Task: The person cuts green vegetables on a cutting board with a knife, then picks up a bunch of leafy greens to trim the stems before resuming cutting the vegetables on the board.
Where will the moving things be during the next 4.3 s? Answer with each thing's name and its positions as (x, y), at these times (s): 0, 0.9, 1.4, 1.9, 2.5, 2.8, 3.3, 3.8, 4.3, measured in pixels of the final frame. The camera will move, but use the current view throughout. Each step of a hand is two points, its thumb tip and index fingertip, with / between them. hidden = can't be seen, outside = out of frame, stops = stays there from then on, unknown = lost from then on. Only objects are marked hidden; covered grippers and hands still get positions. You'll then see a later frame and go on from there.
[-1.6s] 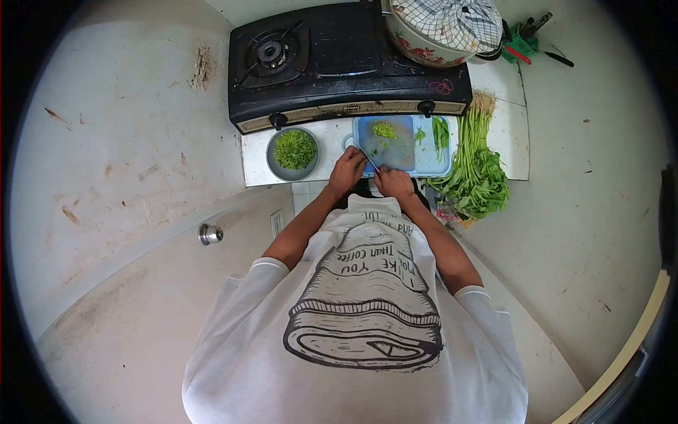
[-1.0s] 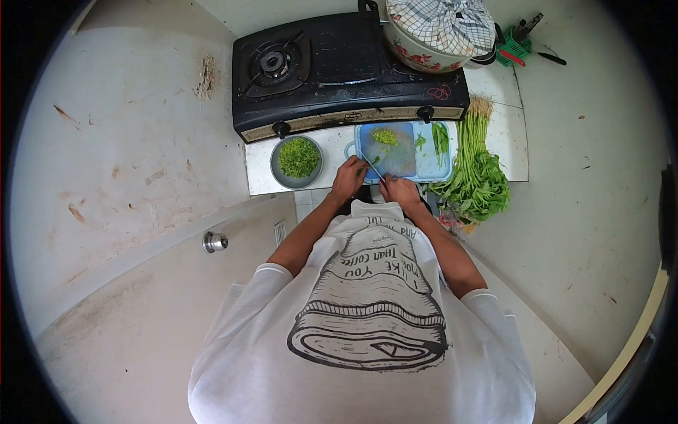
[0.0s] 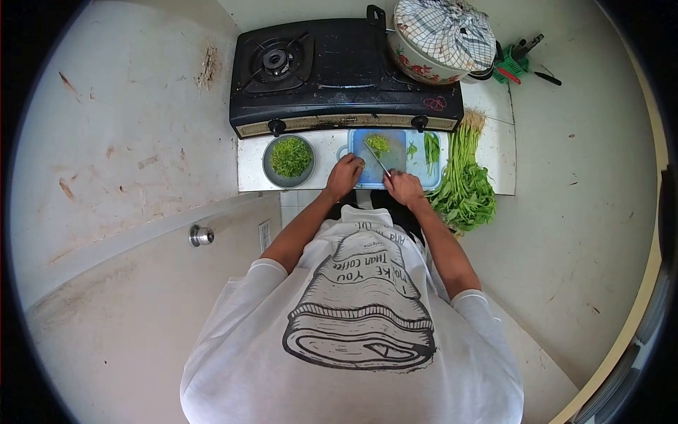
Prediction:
small kitchen knife with red handle: (381, 165) (371, 171) stops
right hand: (385, 177)/(394, 177) (374, 183)/(383, 184) stops

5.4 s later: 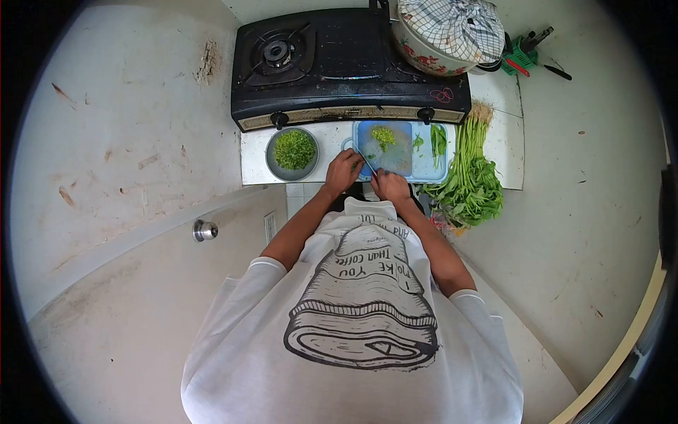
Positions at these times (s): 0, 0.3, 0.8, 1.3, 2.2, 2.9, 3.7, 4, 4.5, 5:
small kitchen knife with red handle: (370, 166) (375, 169) (383, 157) (376, 164) stops
right hand: (373, 178)/(381, 176) (377, 180)/(386, 178) (387, 170)/(395, 171) (378, 177)/(387, 178) stops

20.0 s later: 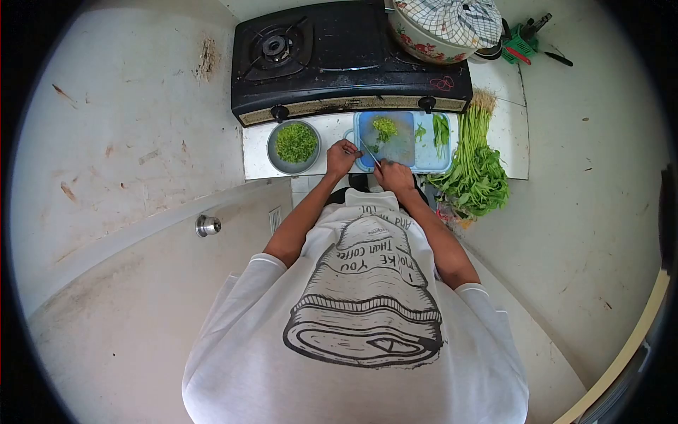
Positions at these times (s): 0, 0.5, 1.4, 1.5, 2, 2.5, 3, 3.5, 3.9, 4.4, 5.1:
small kitchen knife with red handle: (374, 158) (374, 156) (384, 144) (385, 143) (390, 147) (394, 148) (382, 154) (385, 142) (383, 156) (392, 146) (412, 142)
left hand: (362, 154)/(355, 151) (363, 153)/(355, 151) (357, 152)/(356, 146) (361, 151)/(361, 137) (376, 151)/(388, 134) (369, 148)/(383, 128) (350, 147)/(355, 127) (366, 159)/(378, 139) (357, 148)/(363, 139) (355, 150)/(360, 139) (379, 136)/(381, 111)
right hand: (375, 169)/(385, 169) (375, 168)/(384, 167) (388, 156)/(397, 155) (388, 154)/(397, 154) (395, 160)/(404, 158) (397, 158)/(407, 157) (384, 159)/(391, 160) (389, 151)/(391, 164) (388, 164)/(396, 168) (396, 155)/(404, 156) (416, 150)/(424, 157)

